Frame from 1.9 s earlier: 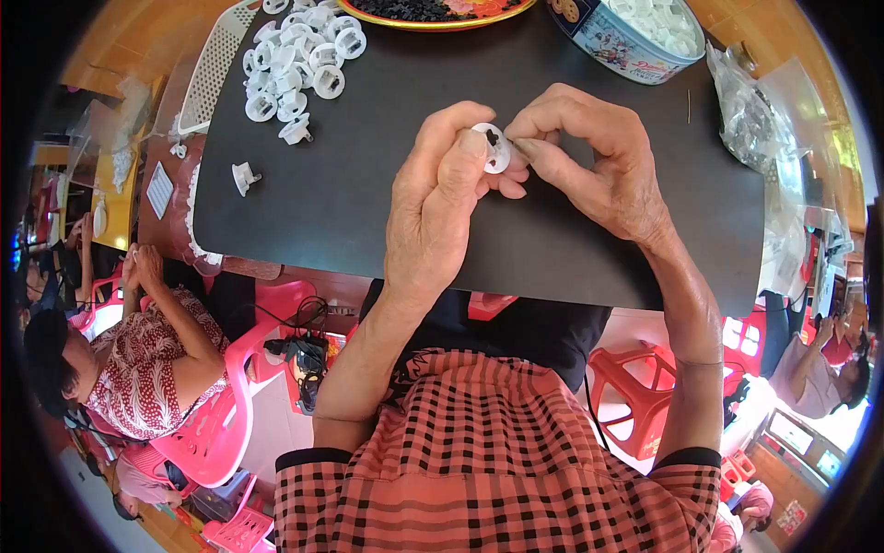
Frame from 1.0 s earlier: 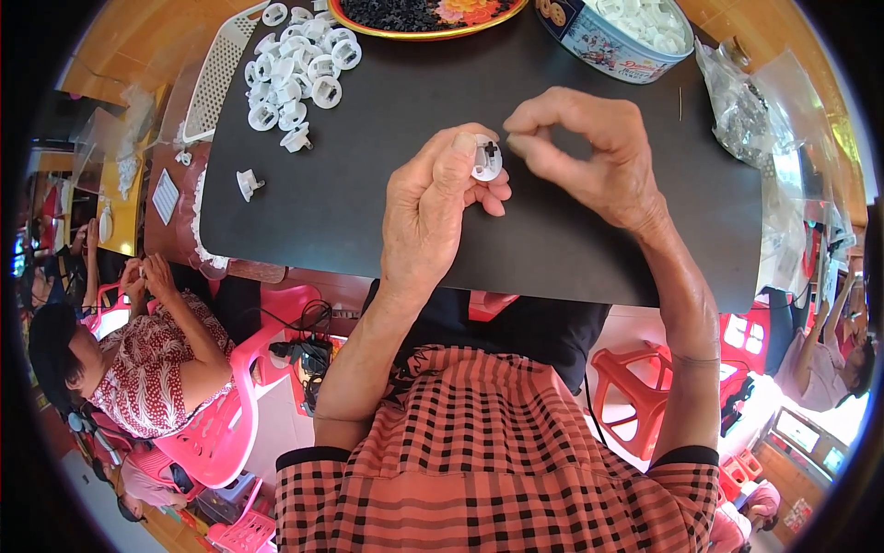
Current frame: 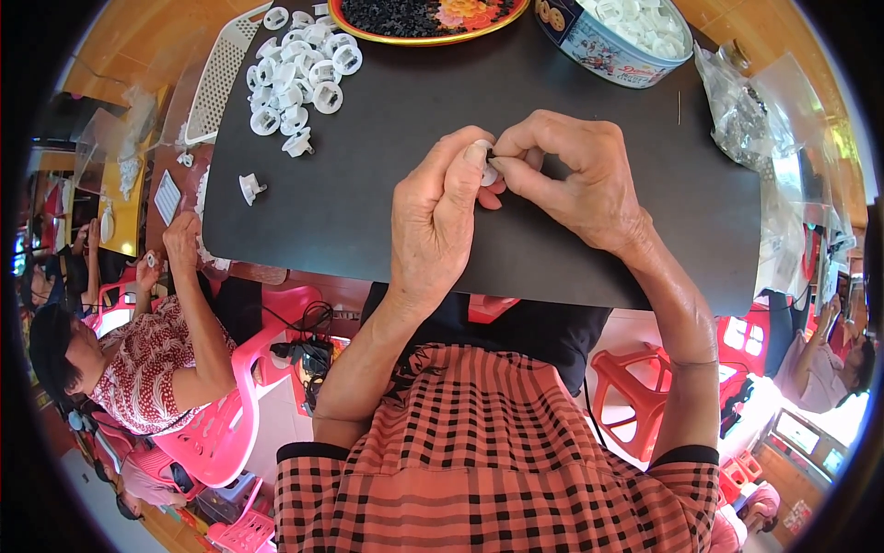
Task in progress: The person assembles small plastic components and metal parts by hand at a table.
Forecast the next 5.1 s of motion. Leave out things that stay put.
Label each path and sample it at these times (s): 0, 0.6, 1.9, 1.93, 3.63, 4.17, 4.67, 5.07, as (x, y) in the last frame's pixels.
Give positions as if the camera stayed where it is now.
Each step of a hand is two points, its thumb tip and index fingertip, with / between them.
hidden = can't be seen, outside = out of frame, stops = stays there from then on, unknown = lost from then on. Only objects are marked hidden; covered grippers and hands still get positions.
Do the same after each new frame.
small black plastic insert: (490, 155) hidden (508, 153) (508, 153) (491, 145) (499, 142) (507, 139) (513, 138)
left hand: (473, 147)/(495, 149) (486, 155)/(493, 142) (482, 151)/(503, 146) (486, 154)/(504, 147) (472, 150)/(492, 138) (480, 154)/(497, 140) (481, 153)/(495, 138) (461, 147)/(481, 128)
right hand: (509, 163)/(510, 156) (505, 161)/(506, 153) (528, 159)/(528, 154) (529, 159)/(528, 154) (511, 156)/(507, 144) (515, 157)/(511, 150) (509, 159)/(512, 153) (530, 144)/(529, 135)

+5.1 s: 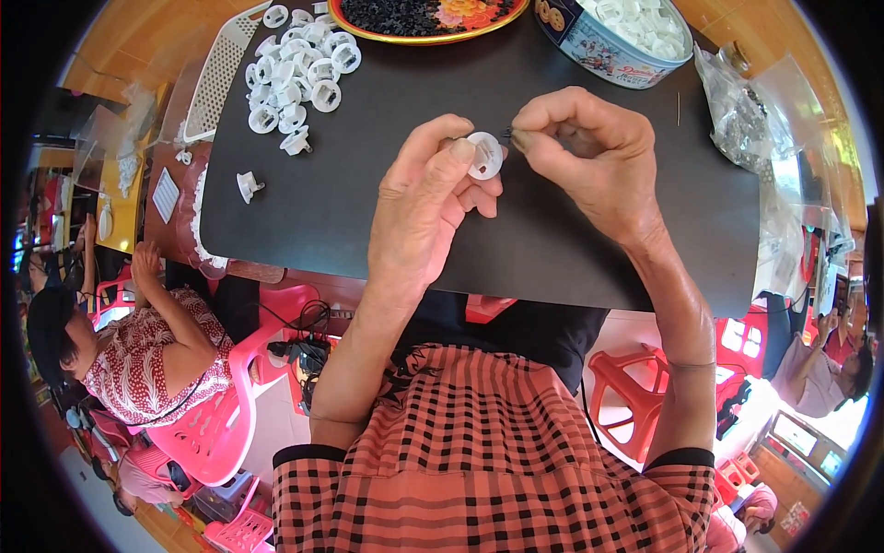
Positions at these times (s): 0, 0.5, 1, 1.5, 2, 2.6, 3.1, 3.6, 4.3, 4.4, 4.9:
white round plastic housing: (482, 155) (486, 152) (495, 157) (506, 168) (511, 170) (498, 163) (492, 159) (492, 159) (489, 154) (483, 151) (481, 150)
small black plastic insert: (507, 135) (508, 144) (504, 149) (514, 158) (517, 160) (503, 151) (496, 148) (494, 147) (493, 144) (490, 141) (487, 140)
left hand: (454, 145)/(475, 127) (451, 146)/(479, 128) (465, 151)/(492, 138) (483, 163)/(506, 150) (484, 162)/(512, 151) (477, 158)/(501, 146) (465, 153)/(491, 141) (466, 152)/(492, 141) (462, 146)/(495, 138) (458, 142)/(494, 138) (446, 136)/(496, 149)
right hand: (524, 142)/(523, 133) (529, 147)/(527, 142) (523, 155)/(526, 147) (531, 164)/(533, 156) (536, 165)/(539, 160) (521, 157)/(523, 152) (523, 154)/(519, 149) (514, 152)/(513, 147) (511, 148)/(504, 139) (512, 149)/(504, 136) (505, 168)/(496, 135)

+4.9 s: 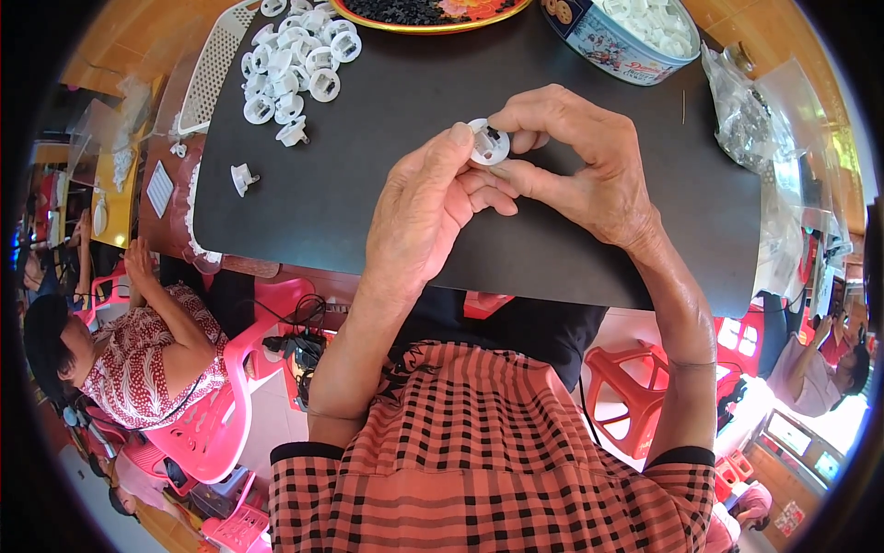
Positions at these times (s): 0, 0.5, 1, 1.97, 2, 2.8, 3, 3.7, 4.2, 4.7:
white round plastic housing: (486, 142) (486, 149) (480, 140) (497, 141) (499, 141) (501, 146) (499, 146) (497, 141) (501, 137) (502, 131)
left hand: (450, 127)/(502, 142) (454, 132)/(504, 144) (451, 127)/(497, 136) (481, 138)/(500, 128) (480, 137)/(500, 128) (488, 144)/(500, 136) (485, 143)/(497, 138) (483, 138)/(498, 133) (486, 129)/(499, 125) (486, 120)/(496, 117)
right hand: (511, 162)/(503, 128) (510, 170)/(503, 140) (504, 167)/(500, 131) (518, 143)/(505, 125) (518, 143)/(505, 125) (514, 144)/(509, 133) (510, 142)/(503, 132) (510, 135)/(506, 129) (514, 129)/(507, 123) (520, 120)/(505, 113)

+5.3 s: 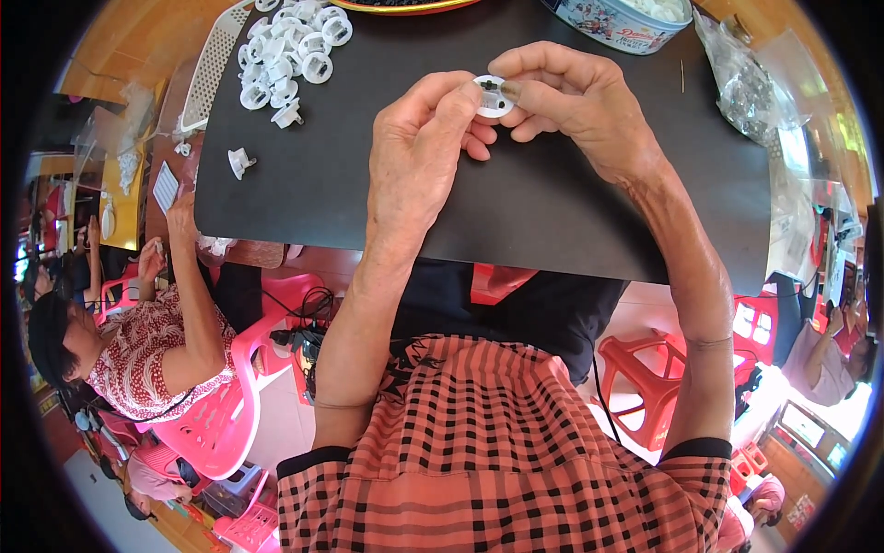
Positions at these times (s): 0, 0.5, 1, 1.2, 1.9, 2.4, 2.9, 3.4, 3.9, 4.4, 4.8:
white round plastic housing: (492, 97) (483, 98) (483, 98) (490, 98) (491, 105) (489, 107) (488, 108) (481, 83) (483, 78) (475, 88) (469, 92)
right hand: (513, 85)/(496, 76) (506, 93)/(496, 88) (511, 92)/(498, 85) (512, 89)/(504, 87) (504, 98)/(499, 95) (501, 101)/(498, 103) (504, 98)/(503, 103) (500, 79)/(498, 86) (517, 76)/(505, 85) (514, 95)/(503, 70) (497, 117)/(487, 83)

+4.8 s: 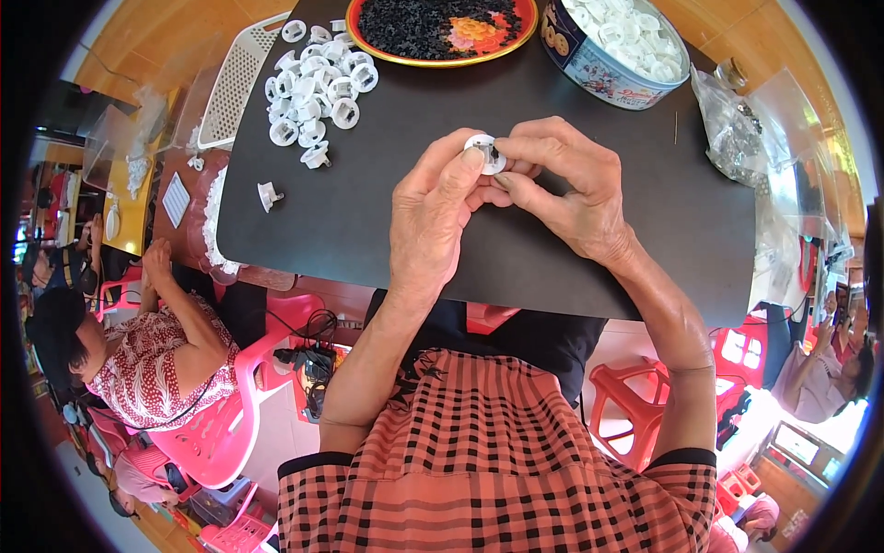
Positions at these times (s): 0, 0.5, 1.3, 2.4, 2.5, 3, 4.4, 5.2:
white round plastic housing: (485, 155) (482, 154) (506, 164) stops
small black plastic insert: (493, 152) (489, 152) (511, 162) (516, 155) (516, 153) (508, 154) (516, 159) (508, 156)
left hand: (469, 153)/(487, 135) (471, 151)/(487, 137) (495, 160)/(512, 144) (499, 155)/(515, 136) (498, 154)/(514, 134) (488, 156)/(497, 133) (494, 161)/(506, 136) (474, 149)/(499, 145)
right hand: (508, 177)/(501, 148) (504, 173)/(500, 151) (515, 153)/(496, 156) (528, 144)/(505, 142) (529, 141)/(505, 138) (524, 155)/(519, 146) (533, 167)/(532, 159) (508, 185)/(512, 141)

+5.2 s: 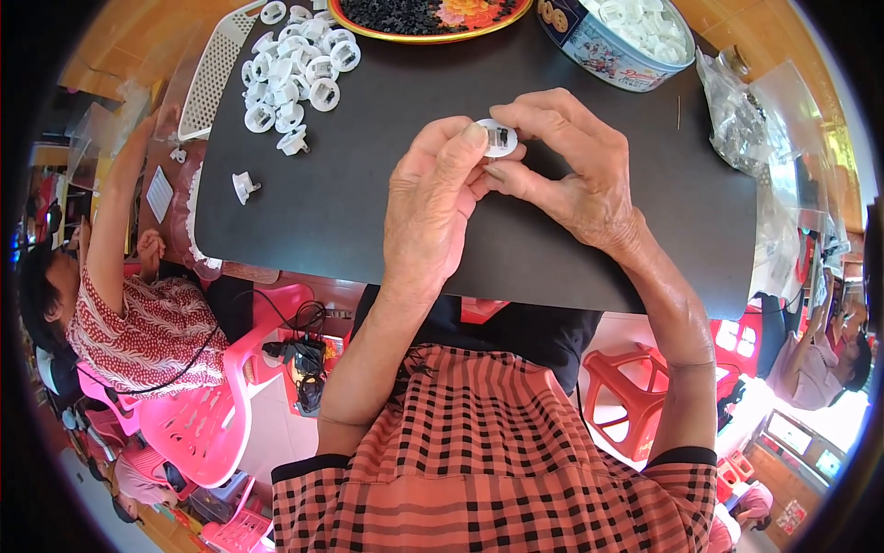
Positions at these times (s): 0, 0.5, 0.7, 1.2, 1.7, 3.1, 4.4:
left hand: (464, 128)/(492, 124) (467, 123)/(516, 135) (467, 126)/(516, 136) (466, 134)/(508, 130) (471, 134)/(511, 126) (479, 132)/(519, 131) (489, 146)/(503, 123)
right hand: (501, 167)/(506, 119) (507, 155)/(505, 115) (507, 157)/(505, 120) (504, 161)/(501, 132) (507, 156)/(507, 131) (509, 156)/(513, 127) (530, 149)/(517, 130)

